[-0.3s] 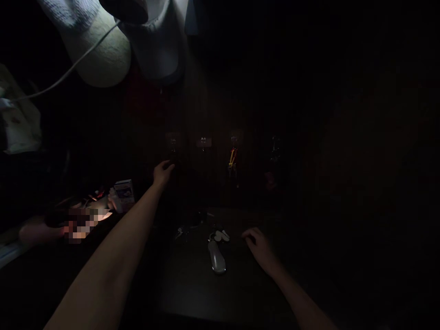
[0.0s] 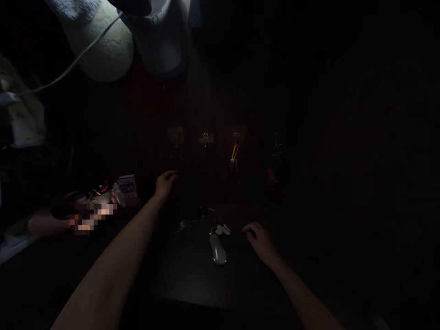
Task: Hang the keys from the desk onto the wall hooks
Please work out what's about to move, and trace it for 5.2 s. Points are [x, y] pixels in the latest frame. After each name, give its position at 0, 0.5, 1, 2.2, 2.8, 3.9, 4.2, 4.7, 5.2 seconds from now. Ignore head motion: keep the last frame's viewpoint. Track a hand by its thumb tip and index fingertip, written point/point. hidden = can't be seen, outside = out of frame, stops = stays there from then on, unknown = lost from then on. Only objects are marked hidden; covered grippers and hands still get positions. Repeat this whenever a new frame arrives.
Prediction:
small silver key bunch: [148, 221] [148, 221] [148, 221] hidden hidden [176, 236] [178, 229] [182, 218] [174, 229]
left hand: [176, 176]/[177, 173] [179, 206]/[181, 203] [176, 230]/[183, 219] [167, 228]/[167, 220] [177, 231]/[181, 226] [180, 225]/[181, 225] [181, 213]/[181, 213] [178, 212]/[181, 209] [175, 220]/[180, 213]

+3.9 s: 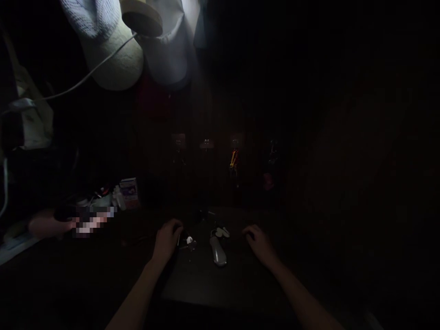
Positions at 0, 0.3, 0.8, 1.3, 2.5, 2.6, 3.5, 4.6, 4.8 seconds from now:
small silver key bunch: [178, 237] [180, 231] [185, 219] [177, 230] [173, 204] [176, 189] [179, 154] [177, 160] [177, 160]
left hand: [181, 227]/[183, 227] [183, 215]/[183, 215] [181, 213]/[184, 211] [177, 222]/[182, 215] [175, 193]/[176, 191] [175, 183]/[175, 183] [178, 149]/[178, 149] [179, 181]/[181, 176] [180, 198]/[183, 194]

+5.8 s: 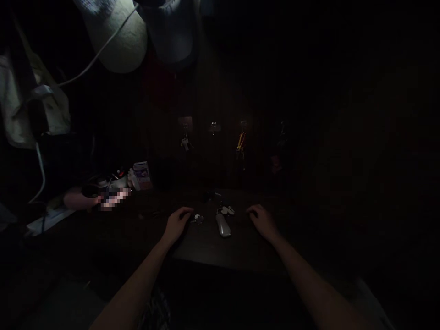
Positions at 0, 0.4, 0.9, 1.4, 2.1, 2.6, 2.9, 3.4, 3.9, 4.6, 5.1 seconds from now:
silver keys on a ring: [197, 218] [197, 218] [200, 221] [188, 220] [195, 211] [195, 204] [192, 191] [180, 161] [182, 142] [185, 139] [187, 144]
left hand: [190, 213]/[193, 211] [195, 218]/[201, 210] [198, 219]/[199, 221] [186, 208]/[187, 211] [197, 212]/[194, 202] [198, 206]/[195, 198] [191, 189]/[189, 182] [179, 156]/[179, 153] [181, 139]/[180, 136] [185, 138]/[184, 134] [185, 144]/[183, 139]

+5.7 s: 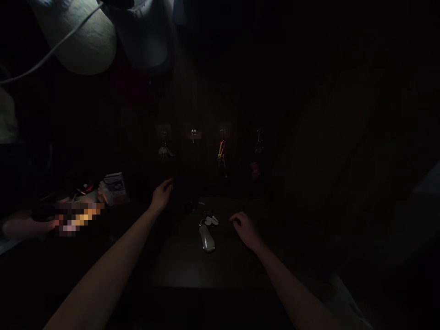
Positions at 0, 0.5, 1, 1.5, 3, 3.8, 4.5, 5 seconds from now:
key with red cord: hidden hidden hidden hidden [176, 217] [204, 212] [218, 180] [222, 155]
left hand: [172, 185]/[173, 179] [181, 208]/[183, 200] [191, 219]/[190, 207] [187, 223]/[190, 216] [172, 211]/[171, 211] [188, 214]/[190, 210] [167, 225]/[171, 223] [168, 223]/[172, 222]
right hand: [236, 222]/[229, 223] [235, 222]/[229, 223] [236, 222]/[229, 223] [236, 222]/[229, 223] [235, 222]/[229, 222] [212, 205]/[213, 206] [221, 172]/[222, 174] [223, 142]/[225, 143]

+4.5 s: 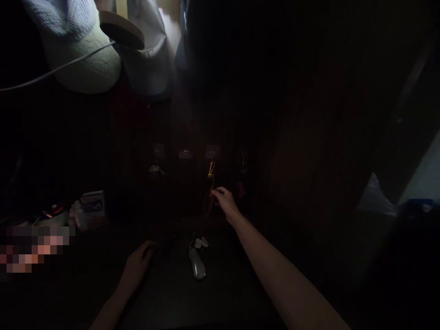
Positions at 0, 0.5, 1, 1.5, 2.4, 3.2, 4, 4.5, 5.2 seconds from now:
key with red cord: [209, 200] [213, 175] [212, 168] [212, 173] stops
key with black fob: [182, 227] [182, 227] [182, 227] [182, 227] [182, 227] [182, 227] [172, 240] [171, 230] [179, 229]
left hand: [154, 250]/[158, 248] [155, 248]/[159, 247] [155, 247]/[159, 246] [154, 248]/[158, 246] [154, 249]/[159, 247] [155, 249]/[159, 248] [174, 239]/[173, 236] [173, 222]/[176, 222] [179, 228]/[178, 217]
right hand: [212, 192]/[212, 193] [214, 163]/[215, 165] [214, 159]/[215, 161] [213, 178]/[217, 176] [216, 216]/[215, 216] [221, 244]/[216, 243] stops

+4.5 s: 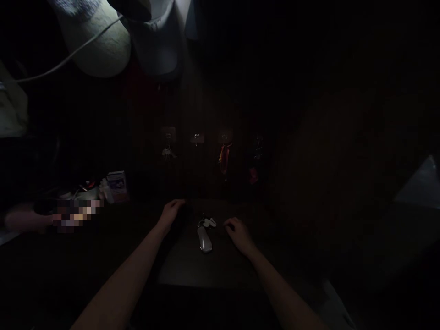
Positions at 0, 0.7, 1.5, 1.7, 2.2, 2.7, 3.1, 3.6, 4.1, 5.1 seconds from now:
key with black fob: [181, 209] [189, 208] [188, 216] [184, 213] [182, 177] [190, 148] [192, 149] [194, 160] [196, 156] [196, 156]
silver fob with white tags: [205, 237] [205, 237] [205, 237] [205, 237] [205, 237] [205, 237] [205, 237] [205, 237] [205, 237] [180, 232]
left hand: [183, 201]/[186, 203] [189, 207]/[188, 198] [183, 209]/[191, 205] [181, 204]/[187, 202] [182, 168]/[182, 167] [196, 147]/[194, 143] [197, 150]/[193, 146] [199, 164]/[191, 159] [193, 199]/[190, 193] [180, 230]/[184, 218]

